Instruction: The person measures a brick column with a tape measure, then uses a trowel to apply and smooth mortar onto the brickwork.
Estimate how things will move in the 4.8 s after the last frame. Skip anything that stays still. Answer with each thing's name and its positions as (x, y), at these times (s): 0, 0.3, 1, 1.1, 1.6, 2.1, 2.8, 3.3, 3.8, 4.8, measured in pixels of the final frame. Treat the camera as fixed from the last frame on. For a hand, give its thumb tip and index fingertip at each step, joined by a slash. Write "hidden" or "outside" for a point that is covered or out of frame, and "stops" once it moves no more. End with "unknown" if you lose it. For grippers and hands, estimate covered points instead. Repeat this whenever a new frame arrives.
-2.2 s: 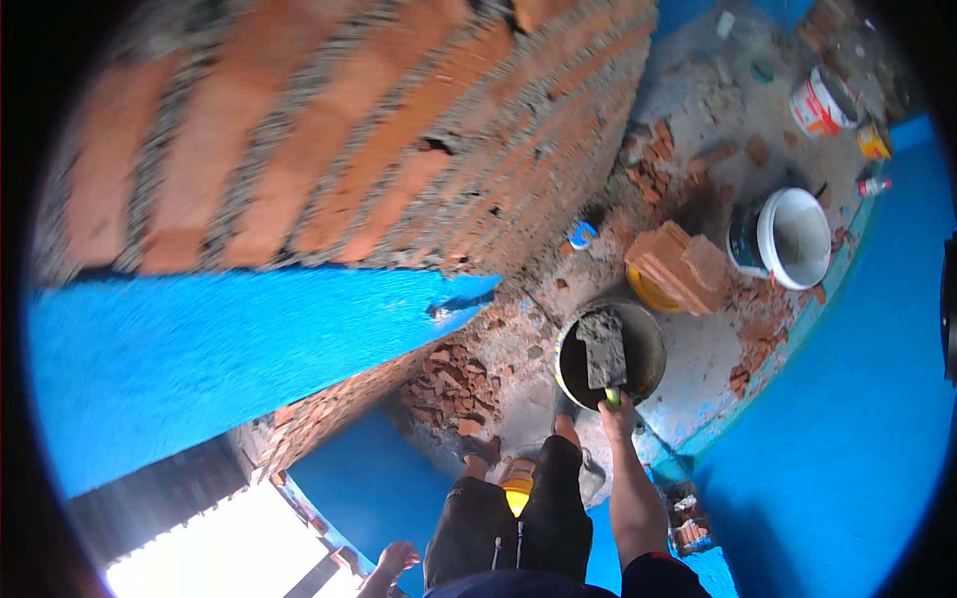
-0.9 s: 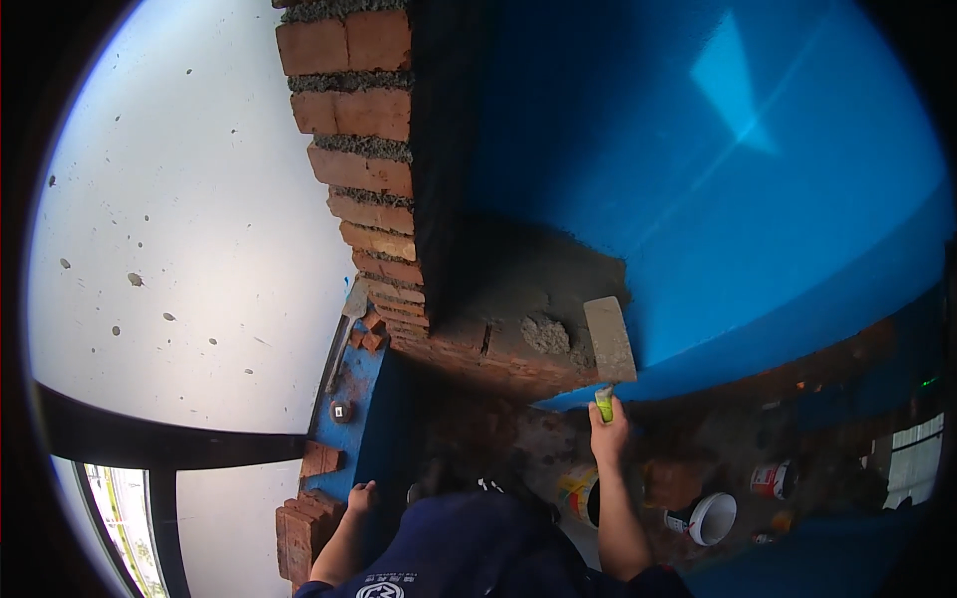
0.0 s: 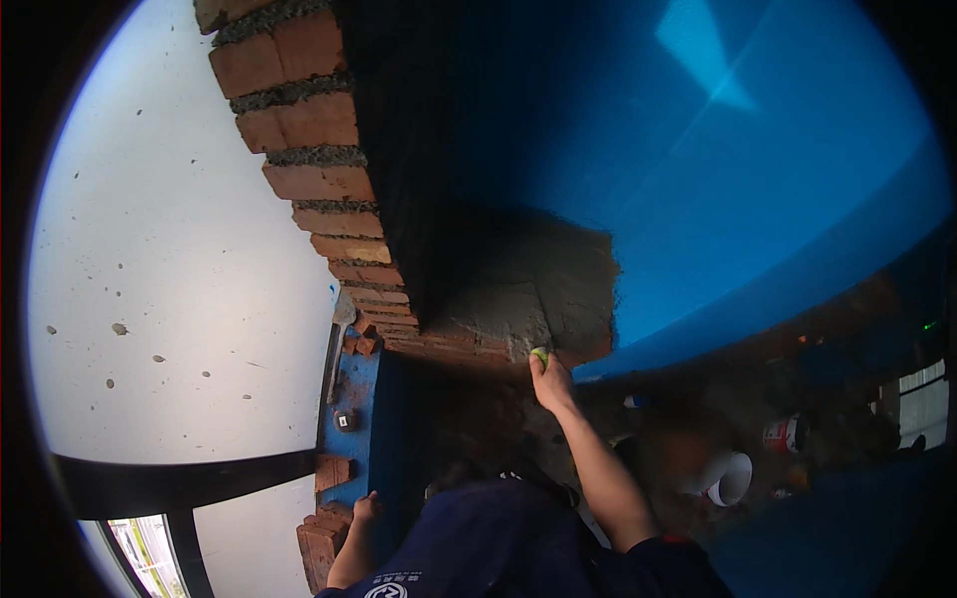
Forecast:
trowel with green handle: (531, 329) (601, 337) (471, 322) (471, 318) (596, 327) (604, 379) (650, 490) (593, 474) (603, 472) (583, 407)
left hand: (381, 502)/(376, 493) (390, 469)/(383, 466) (378, 484)/(375, 476) (378, 483)/(375, 475) (382, 468)/(381, 467) (381, 467)/(381, 458) (398, 477)/(397, 480) (448, 499)/(444, 503) (454, 492)/(448, 496) (393, 462)/(395, 469)
right hand: (532, 355)/(542, 357) (599, 359)/(599, 368) (470, 343)/(475, 353) (469, 341)/(480, 347) (586, 339)/(590, 351) (604, 400)/(599, 411) (644, 499)/(640, 510) (585, 477)/(583, 479) (584, 477)/(586, 478) (591, 449)/(583, 445)

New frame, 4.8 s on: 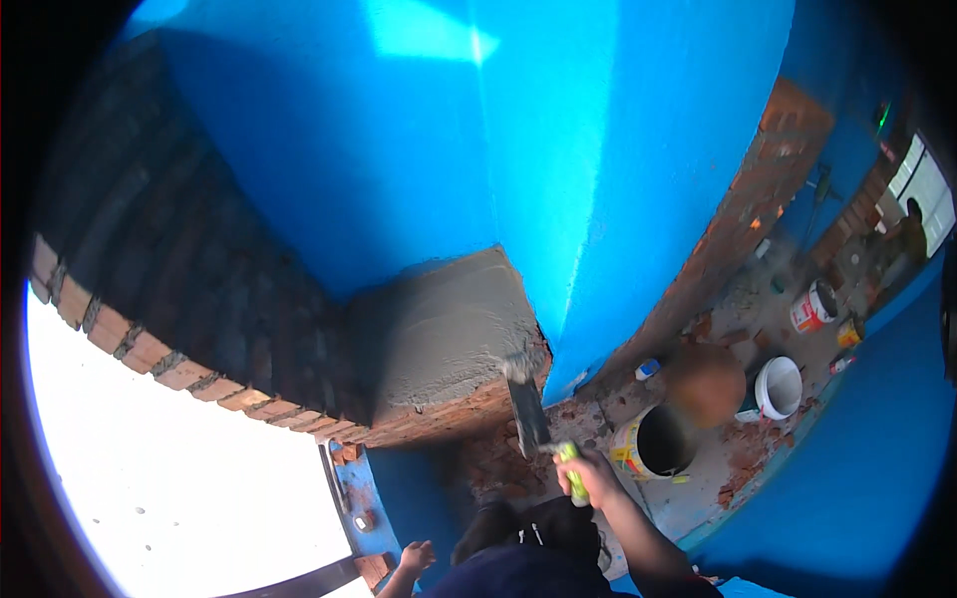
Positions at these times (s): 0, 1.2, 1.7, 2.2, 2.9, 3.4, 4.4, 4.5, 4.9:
trowel with green handle: (537, 429) (504, 365) (520, 369) (526, 339) (418, 412) (539, 378) (567, 391) (556, 396) (543, 395)
left hand: (426, 542)/(432, 547) (448, 560)/(449, 567) (425, 545)/(423, 546) (420, 551)/(424, 554) (430, 557)/(428, 557) (443, 557)/(440, 561) (452, 552)/(456, 556) (459, 551)/(462, 555) (456, 546)/(459, 548)
right hand: (564, 466)/(557, 464) (506, 380)/(513, 395) (529, 381)/(536, 399) (542, 347)/(544, 368) (418, 427)/(440, 423) (555, 435)/(555, 425) (606, 414)/(602, 398) (600, 415)/(594, 399) (593, 411)/(583, 396)

